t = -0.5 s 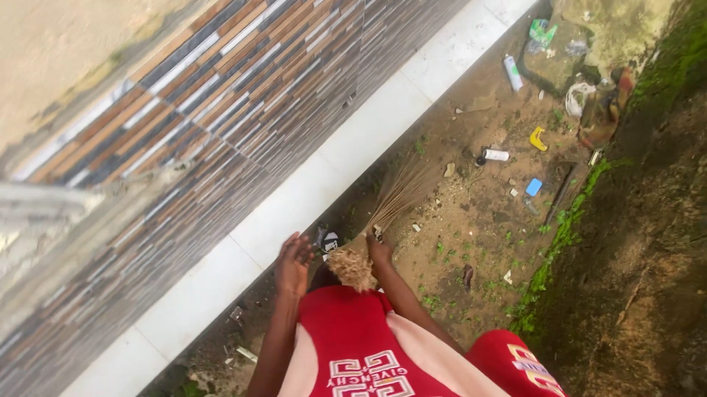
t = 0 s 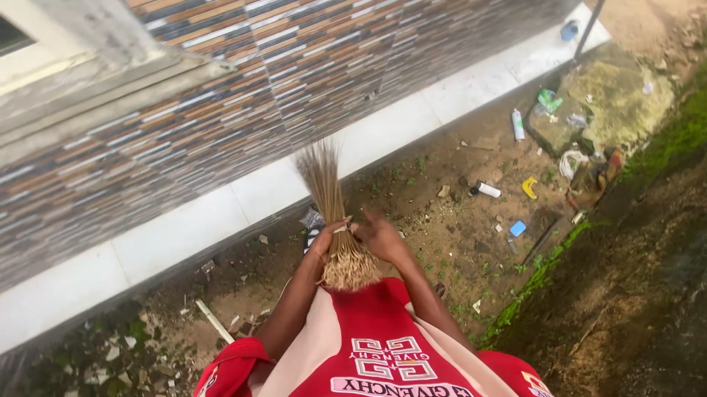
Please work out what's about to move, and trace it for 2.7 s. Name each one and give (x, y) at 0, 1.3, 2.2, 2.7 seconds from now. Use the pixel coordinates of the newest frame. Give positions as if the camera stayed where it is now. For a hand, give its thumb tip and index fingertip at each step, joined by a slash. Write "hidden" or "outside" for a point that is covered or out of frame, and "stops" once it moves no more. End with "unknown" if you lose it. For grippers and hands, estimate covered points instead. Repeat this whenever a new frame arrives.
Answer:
straw hand broom: (335, 218) (238, 321) (249, 321) (226, 326)
left hand: (343, 220)/(353, 222) (230, 323)/(248, 303) (245, 306)/(264, 300) (212, 312)/(252, 296)
right hand: (353, 228)/(363, 206) outside outside outside

